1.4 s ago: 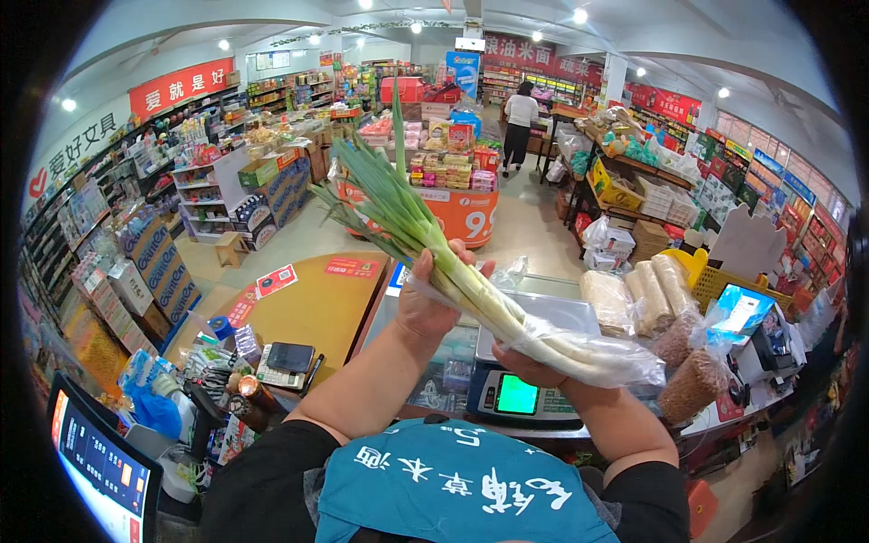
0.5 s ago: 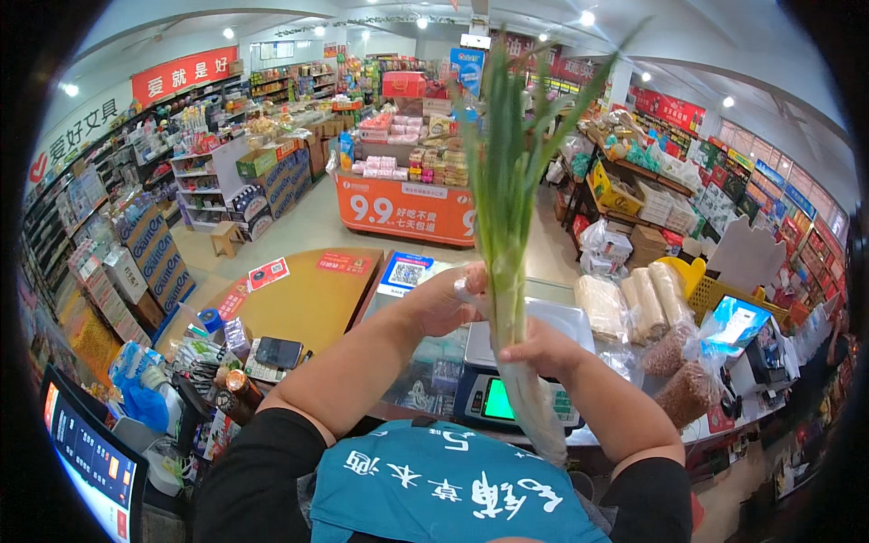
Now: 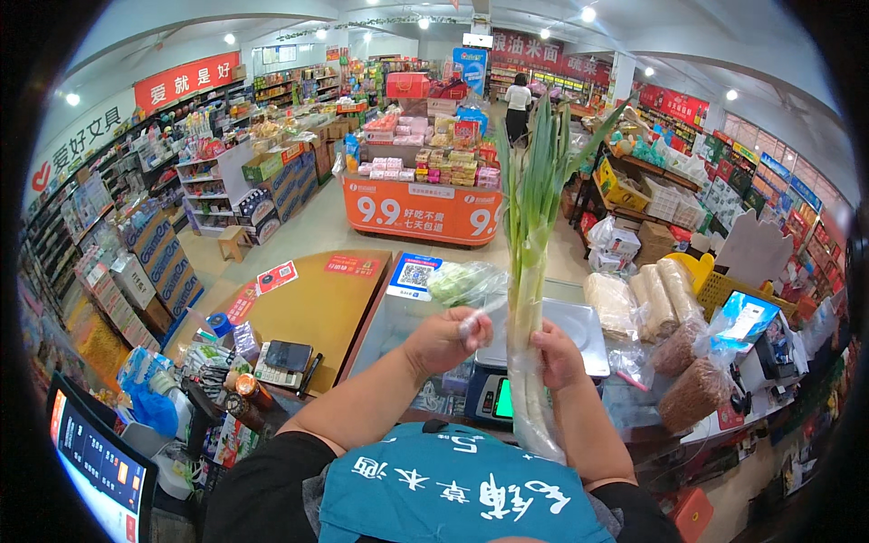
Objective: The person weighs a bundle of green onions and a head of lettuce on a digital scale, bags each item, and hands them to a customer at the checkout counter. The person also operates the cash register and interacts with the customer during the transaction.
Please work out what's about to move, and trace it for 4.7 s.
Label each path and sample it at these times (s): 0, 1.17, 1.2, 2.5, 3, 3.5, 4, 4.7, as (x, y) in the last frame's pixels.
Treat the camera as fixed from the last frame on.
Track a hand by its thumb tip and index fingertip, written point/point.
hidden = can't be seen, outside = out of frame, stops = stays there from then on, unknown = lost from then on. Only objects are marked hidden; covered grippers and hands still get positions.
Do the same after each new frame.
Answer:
bundle of green onions in a clear plastic bag: (525, 299) (478, 327) (477, 327) (511, 314) (506, 325) (522, 351) stops
left hand: (468, 319)/(484, 324) (474, 371)/(488, 366) (475, 373)/(489, 367) (471, 341)/(478, 340) (492, 323)/(500, 326) (518, 345)/(523, 344) (520, 368)/(525, 365) (504, 347)/(514, 351)
right hand: (534, 333)/(512, 321) (480, 366)/(467, 355) (481, 366)/(468, 353) (511, 333)/(491, 317) (507, 355)/(506, 315) (527, 360)/(531, 362) (519, 353)/(510, 349) (522, 372)/(522, 368)

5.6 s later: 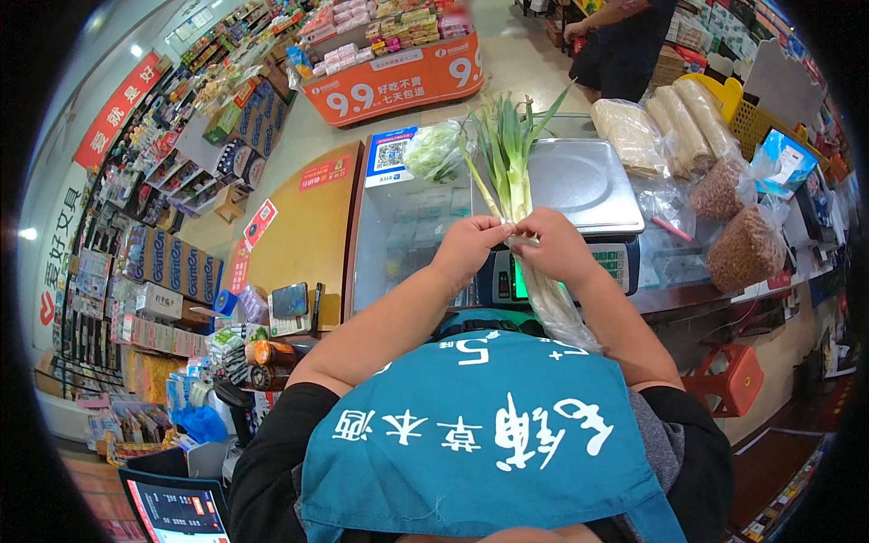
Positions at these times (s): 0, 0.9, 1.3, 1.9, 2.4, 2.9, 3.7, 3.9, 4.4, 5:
bundle of green onions in a clear plastic bag: (521, 217) (518, 212) (519, 217) (528, 221) (524, 217) (532, 227) (559, 156) (547, 195) stops
left hand: (508, 229)/(514, 231) (506, 238)/(516, 228) (508, 234)/(505, 244) (500, 239)/(519, 217) (506, 256)/(527, 223) (510, 277)/(530, 265) (416, 342)/(424, 330) (397, 373)/(400, 360) (368, 383)/(367, 397) (361, 371)/(365, 393)
right hand: (521, 243)/(524, 234) (499, 238)/(506, 209) (527, 229)/(526, 208) (538, 225)/(531, 192) (523, 239)/(514, 209) (537, 252)/(553, 233) (615, 194)/(607, 174) (607, 193)/(594, 179) (606, 196)/(592, 173) (611, 278)/(645, 248)

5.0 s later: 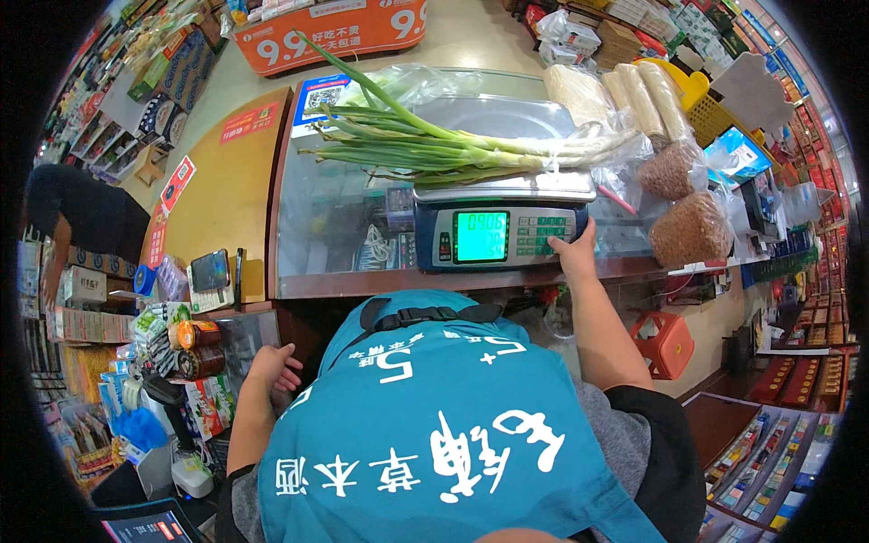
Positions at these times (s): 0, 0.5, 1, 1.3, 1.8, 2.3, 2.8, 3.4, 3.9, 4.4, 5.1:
lettuce in a clear plastic bag: (387, 92) (387, 92) (387, 92) (366, 91) outside (489, 252) (380, 330) (340, 249) (285, 315) (288, 343) (292, 237)
left hand: (291, 344)/(298, 367) (293, 344)/(300, 367) (293, 345)/(302, 369) (295, 349)/(306, 373) (295, 343)/(302, 365) (320, 283)/(310, 226) (345, 331)/(395, 261) (307, 298)/(326, 244) (318, 349)/(315, 318) (333, 405)/(317, 374) (290, 470)/(258, 478)
right hand: (553, 243)/(589, 216) (561, 230)/(598, 213) (485, 91)/(489, 62) (443, 41)/(445, 45) unknown

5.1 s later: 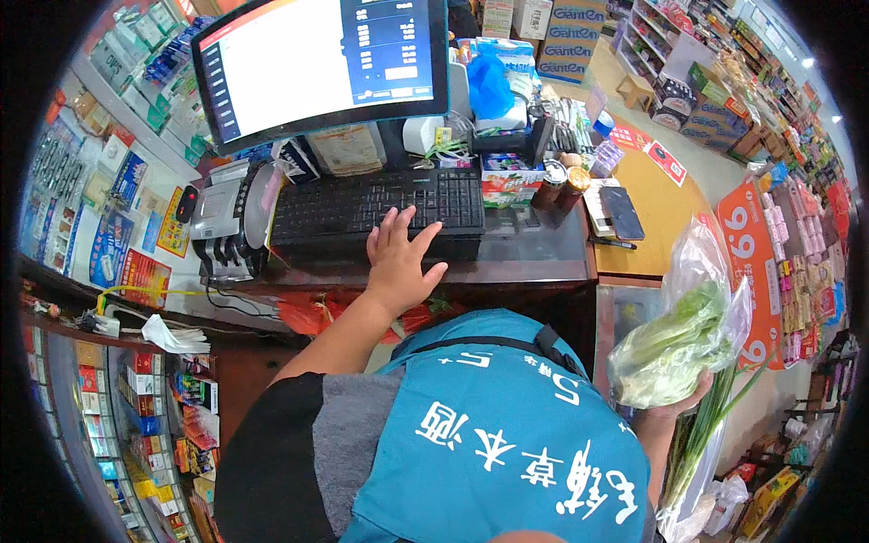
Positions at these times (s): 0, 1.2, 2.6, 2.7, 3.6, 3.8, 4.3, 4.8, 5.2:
bundle of green onions in a clear plastic bag: (686, 455) hidden (705, 383) (698, 349) (661, 293) stops
lettuce in a clear plastic bag: (679, 337) (720, 440) outside outside (692, 468) stops
left hand: (441, 267)/(437, 224) (509, 263)/(519, 227) (690, 407)/(696, 416) (689, 361)/(693, 376) (562, 293)/(594, 295) (563, 288)/(593, 295) (564, 287)/(593, 292) (565, 291)/(593, 296) (570, 284)/(593, 294)
right hand: (708, 374)/(688, 328) (723, 490)/(745, 426) outside outside (626, 535)/outside (594, 520)/outside (588, 518)/(594, 542) outside/(588, 535) (584, 541)/(589, 531)

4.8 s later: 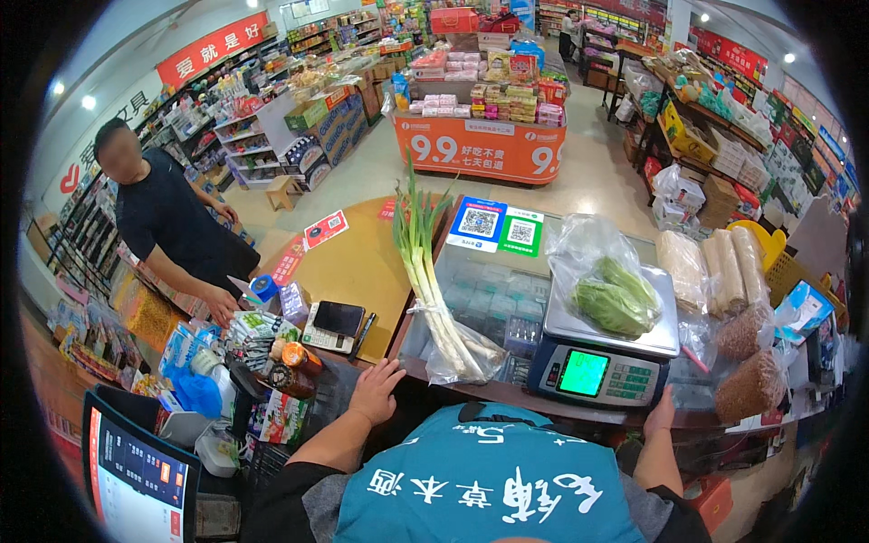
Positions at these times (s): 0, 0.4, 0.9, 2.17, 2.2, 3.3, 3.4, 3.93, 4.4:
right hand: (671, 386)/(662, 379) (665, 387)/(657, 380) (638, 388)/(670, 376) (631, 386)/(668, 374) stops

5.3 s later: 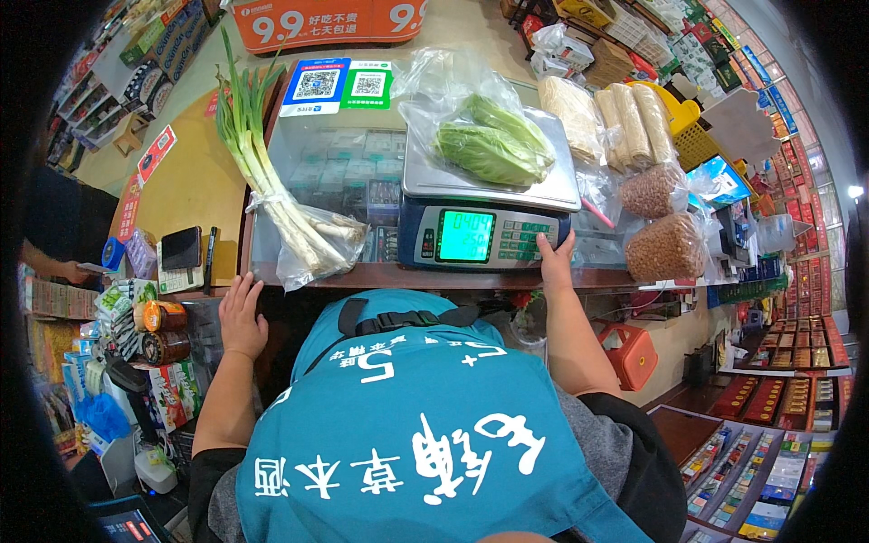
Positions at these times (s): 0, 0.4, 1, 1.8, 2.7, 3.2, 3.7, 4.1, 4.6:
lettuce in a clear plastic bag: (489, 137) (489, 137) (489, 137) (489, 137) (487, 130) (456, 91) (458, 87) (461, 86) (408, 74)
right hand: (538, 237)/(570, 230) (542, 237)/(569, 229) (542, 237)/(568, 228) (534, 239)/(566, 231) (497, 175)/(538, 124) (462, 136)/(469, 89) (469, 123)/(480, 72) (486, 133)/(485, 79) (428, 115)/(428, 77)

